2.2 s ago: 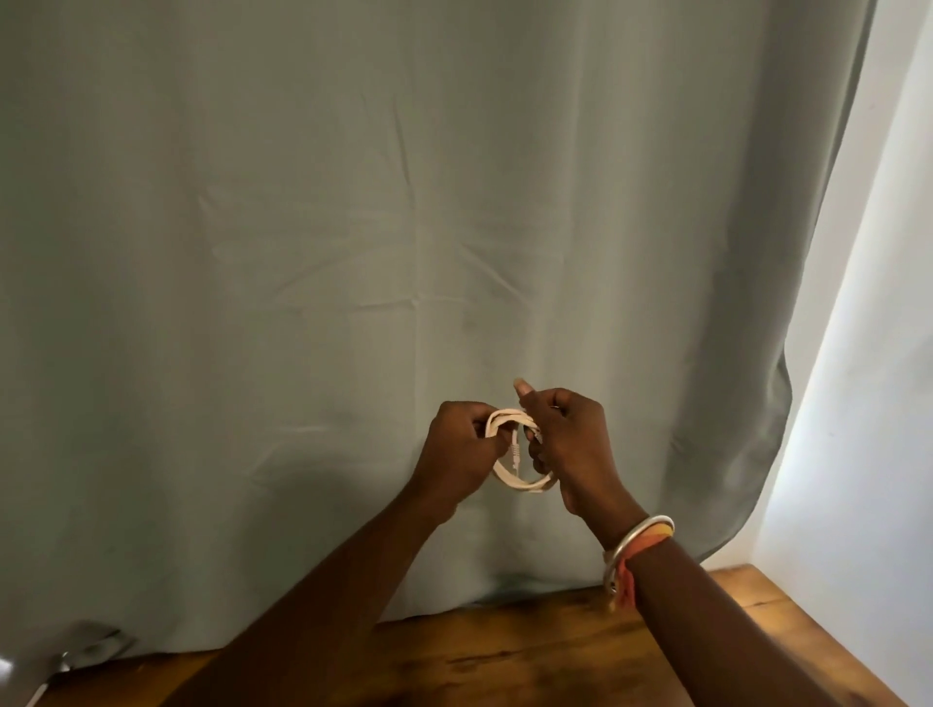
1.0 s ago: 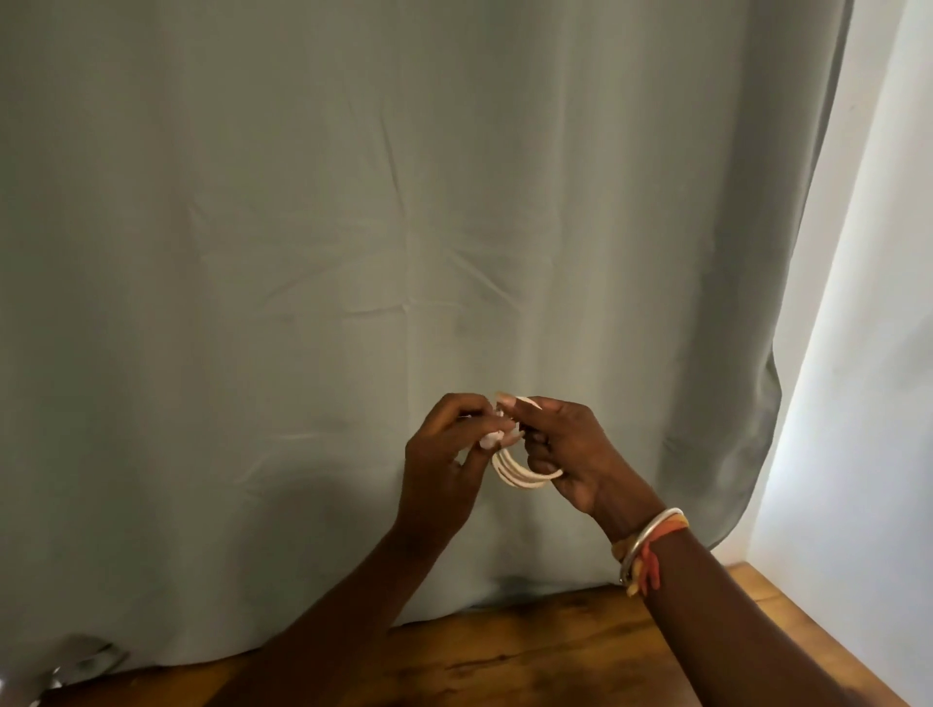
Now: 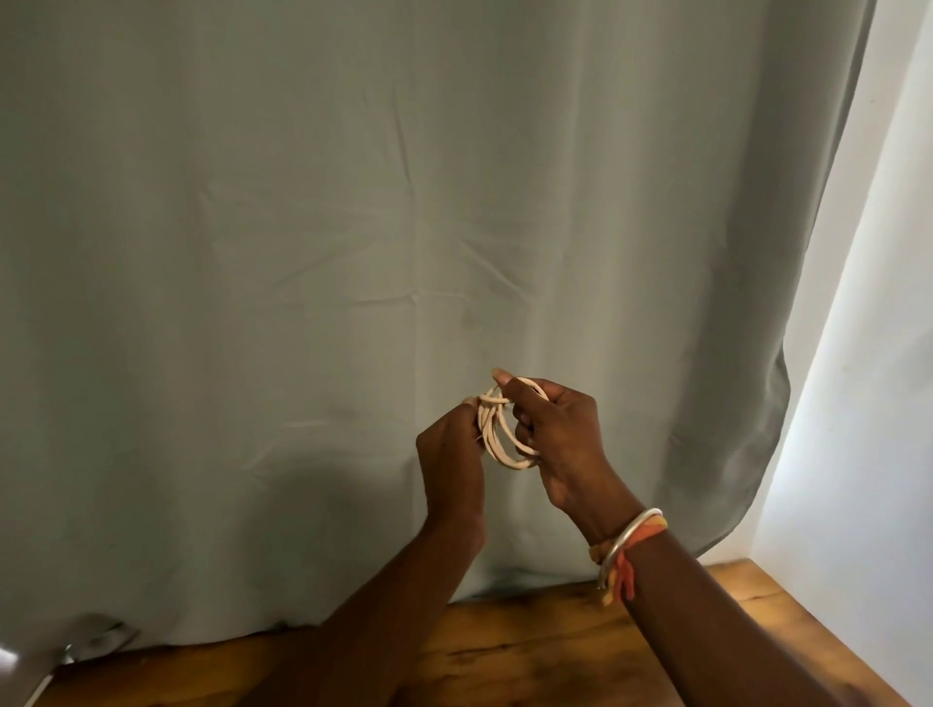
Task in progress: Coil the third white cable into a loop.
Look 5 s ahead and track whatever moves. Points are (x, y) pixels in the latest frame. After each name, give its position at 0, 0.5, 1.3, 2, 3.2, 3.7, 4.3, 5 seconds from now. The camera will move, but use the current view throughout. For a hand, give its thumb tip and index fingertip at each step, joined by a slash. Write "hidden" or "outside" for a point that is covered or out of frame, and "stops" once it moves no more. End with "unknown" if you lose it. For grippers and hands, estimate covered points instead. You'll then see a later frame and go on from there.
white cable: (510, 426) (512, 449) (497, 455) (511, 451) (518, 460) (519, 460) (502, 513) outside
left hand: (479, 409)/(497, 410) (492, 437)/(500, 425) (478, 448)/(499, 444) (503, 452)/(496, 437) (502, 464)/(516, 446) (513, 509)/(506, 459) (486, 515)/(492, 498) outside
right hand: (500, 374)/(497, 394) (482, 409)/(484, 419) (485, 425)/(488, 422) (496, 417)/(498, 418) (492, 409)/(498, 420) (497, 414)/(496, 419) (522, 492)/(507, 492) outside

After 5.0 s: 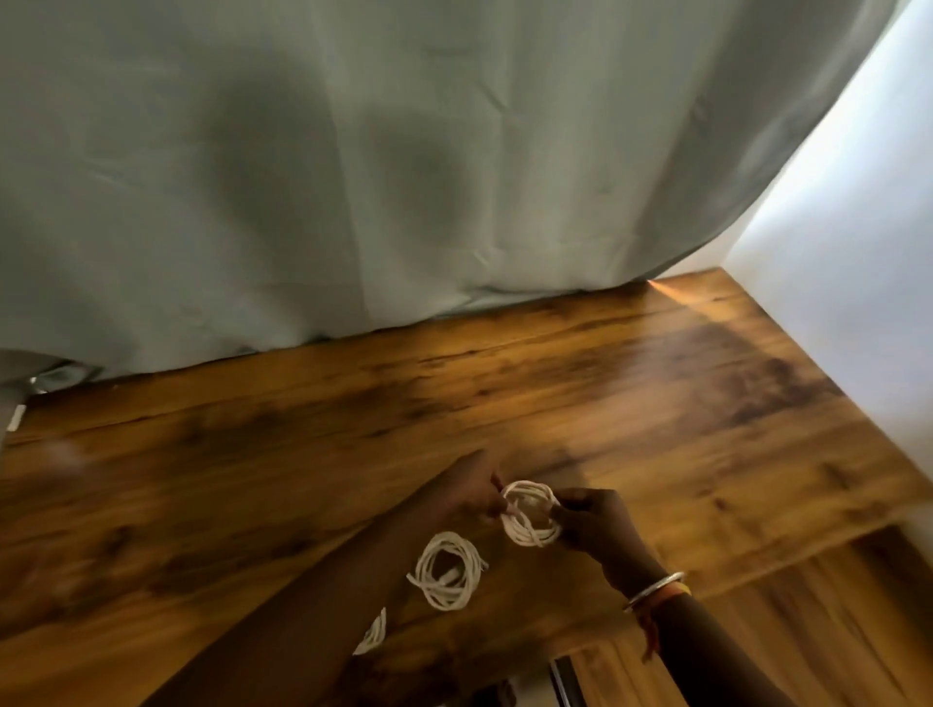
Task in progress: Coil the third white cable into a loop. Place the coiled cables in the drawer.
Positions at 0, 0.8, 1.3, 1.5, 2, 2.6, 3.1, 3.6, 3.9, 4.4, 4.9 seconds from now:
white cable: (531, 513) (546, 538) (546, 534) (546, 534) (546, 534) (546, 534) (546, 534) (546, 534) (545, 534) (703, 580) outside
left hand: (514, 513)/(506, 507) (537, 543)/(526, 522) (549, 493)/(525, 512) (549, 470)/(519, 491) (759, 430)/(728, 393) outside/(760, 674) outside (620, 476)/(611, 465) (550, 509)/(537, 510) (706, 558)/(687, 559) outside
right hand: (547, 514)/(538, 507) (553, 538)/(560, 535) (564, 515)/(567, 515) (569, 508)/(568, 514) (783, 485)/(766, 482) outside outside (656, 558)/(662, 554) (568, 532)/(576, 542) (722, 603)/(730, 599) outside

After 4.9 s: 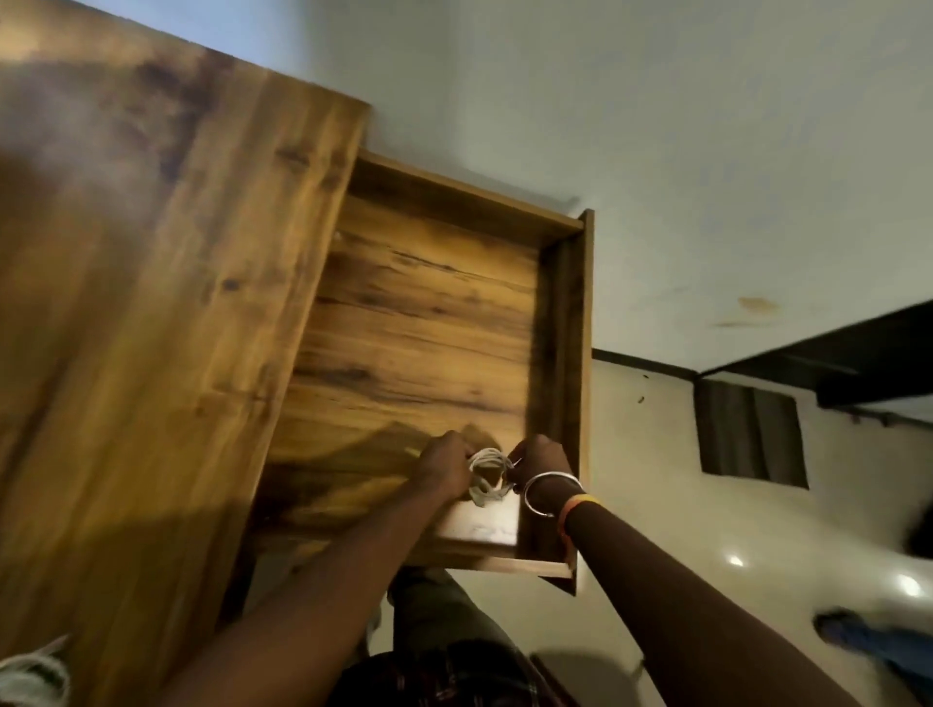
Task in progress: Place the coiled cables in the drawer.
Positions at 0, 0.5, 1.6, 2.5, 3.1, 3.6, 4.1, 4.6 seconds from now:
white cable: (490, 475) (503, 511) hidden (509, 502) stops
white cable: (32, 681) (32, 681) (32, 681) (225, 449) (500, 430) (506, 434) stops
left hand: (471, 478)/(478, 473) (476, 495)/(483, 484) outside (199, 458)/(170, 451) (492, 439)/(492, 405) (483, 431)/(495, 412) (484, 434)/(484, 409) (290, 339)/(295, 325)
right hand: (508, 474)/(509, 476) (534, 492)/(536, 483) outside (231, 455)/(220, 417) (506, 441)/(515, 420) (517, 432)/(521, 419) (522, 438)/(523, 412) (296, 312)/(308, 336)

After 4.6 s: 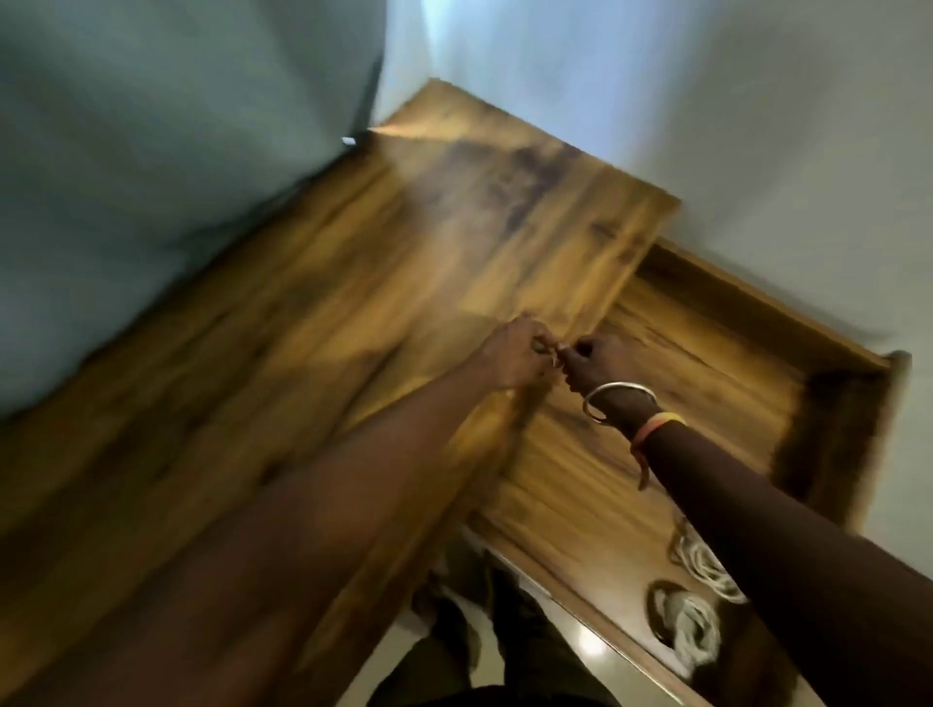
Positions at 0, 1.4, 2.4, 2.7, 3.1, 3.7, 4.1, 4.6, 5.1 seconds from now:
white cable: hidden (211, 576) (648, 491) (604, 516) (602, 539) (654, 544) (654, 544) (654, 544) hidden
wooden drawer: (678, 466) (678, 466) (678, 466) (678, 466) (678, 466) (678, 466) (678, 466) (678, 466) (604, 432)
left hand: (546, 366)/(551, 356) (215, 557)/(213, 540) (619, 485)/(623, 469) (575, 515)/(583, 490) (575, 518)/(573, 508) (812, 413)/(809, 404) (873, 501)/(876, 497) (820, 478)/(803, 466) (720, 414)/(726, 411)
right hand: (556, 346)/(557, 369) (269, 550)/(259, 504) (637, 507)/(645, 503) (593, 536)/(600, 515) (594, 538)/(608, 516) (825, 454)/(816, 457) (813, 568)/(808, 571) (779, 536)/(772, 543) (693, 474)/(682, 486)

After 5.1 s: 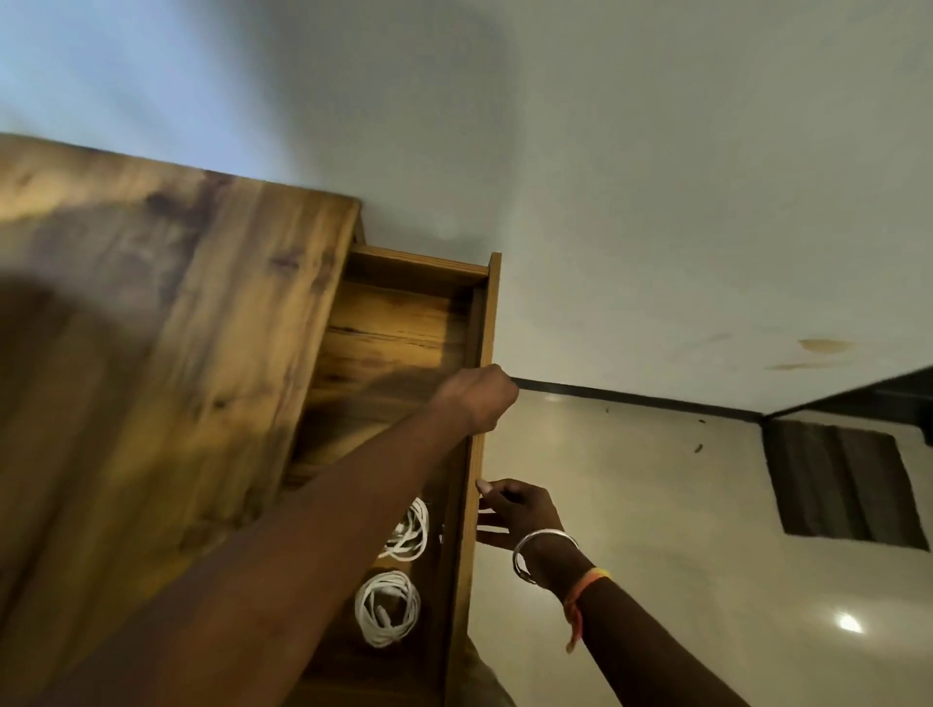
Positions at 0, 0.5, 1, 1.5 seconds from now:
wooden drawer: (386, 481) (349, 471) (309, 460) (300, 452)
left hand: (486, 409)/(493, 401) (394, 397)/(405, 389) (320, 376)/(321, 379) (312, 373)/(315, 362)
right hand: (477, 487)/(475, 502) (396, 478)/(384, 469) (320, 492)/(303, 459) (296, 494)/(278, 454)

